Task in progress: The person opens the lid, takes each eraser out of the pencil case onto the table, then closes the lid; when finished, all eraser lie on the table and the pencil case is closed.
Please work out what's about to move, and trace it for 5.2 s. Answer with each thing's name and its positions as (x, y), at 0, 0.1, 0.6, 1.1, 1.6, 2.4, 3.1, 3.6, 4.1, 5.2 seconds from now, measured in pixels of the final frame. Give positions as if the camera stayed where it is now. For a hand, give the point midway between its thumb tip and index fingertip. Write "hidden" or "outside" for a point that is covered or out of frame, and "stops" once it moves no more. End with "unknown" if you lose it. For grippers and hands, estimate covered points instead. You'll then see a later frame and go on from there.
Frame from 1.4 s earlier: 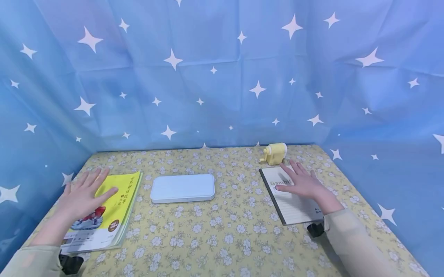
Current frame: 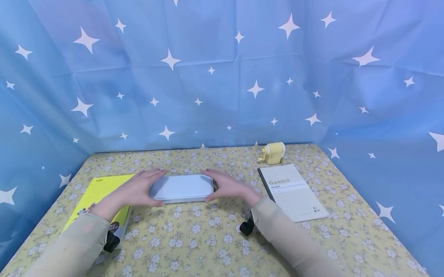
light blue pencil case: (182, 189) (182, 189) (184, 189) (186, 188) (186, 188) (186, 188) (183, 188) (182, 183) (182, 180) (183, 178)
left hand: (170, 188) (171, 187) (172, 189) (175, 189) (176, 189) (176, 189) (170, 173) (159, 158) (161, 168) (163, 181)
right hand: (208, 185) (206, 186) (206, 188) (206, 189) (207, 189) (207, 187) (206, 178) (209, 162) (214, 158) (223, 152)

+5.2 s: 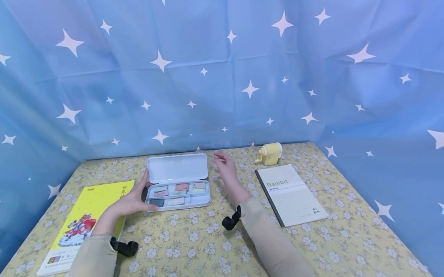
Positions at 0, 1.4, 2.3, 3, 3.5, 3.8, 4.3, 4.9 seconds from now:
white eraser: (176, 202) (176, 202) (176, 202) (176, 202) (176, 198) (178, 194) (190, 189) (211, 179)
right hand: (219, 155) (182, 198) (182, 201) (182, 202) (181, 199) (184, 195) (194, 191) (216, 181)

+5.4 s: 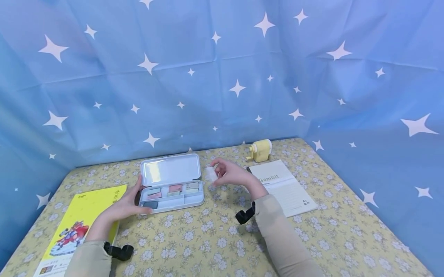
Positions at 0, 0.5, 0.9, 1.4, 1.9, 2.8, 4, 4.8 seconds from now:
right hand: (216, 177) (218, 178) (219, 181) (219, 182) (219, 183) (218, 178) (158, 198) (155, 206)

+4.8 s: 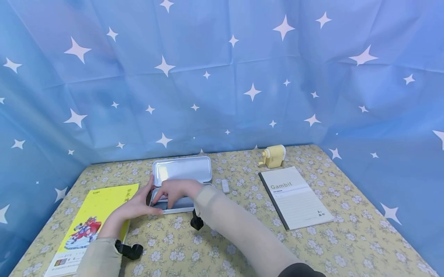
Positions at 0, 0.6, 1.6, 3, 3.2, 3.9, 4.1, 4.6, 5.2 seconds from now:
dark blue-gray eraser: (160, 205) (161, 205) (179, 193) (235, 178) (235, 179) (236, 183) stops
right hand: (166, 207) (166, 207) (183, 195) (238, 180) (239, 181) (239, 184) stops

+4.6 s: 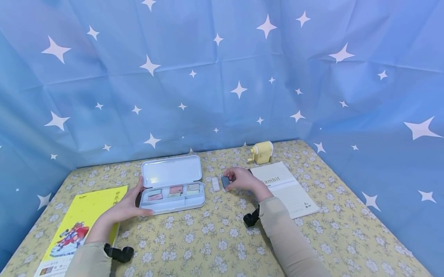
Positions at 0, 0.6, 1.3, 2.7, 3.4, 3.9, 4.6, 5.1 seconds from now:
pale green eraser: (175, 195) (175, 195) (175, 195) (175, 195) (174, 194) (174, 195) (175, 186) (185, 181)
right hand: (229, 184) (229, 184) (222, 175) (179, 191) (181, 194) (181, 194) (181, 186) (190, 181)

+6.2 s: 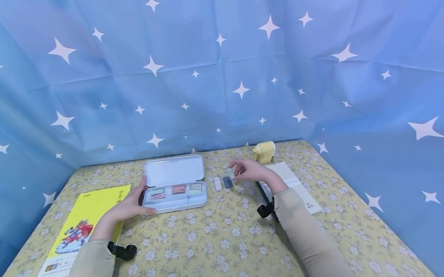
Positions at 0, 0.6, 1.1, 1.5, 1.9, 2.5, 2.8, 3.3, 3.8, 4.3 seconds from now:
pale green eraser: (231, 173) (240, 173) (240, 175) (238, 178) (237, 179) (237, 180) (237, 180) (238, 181) hidden hidden
right hand: (235, 175) (245, 174) (245, 176) (243, 179) (242, 180) (242, 180) (242, 180) (236, 175) (210, 177) (201, 185)

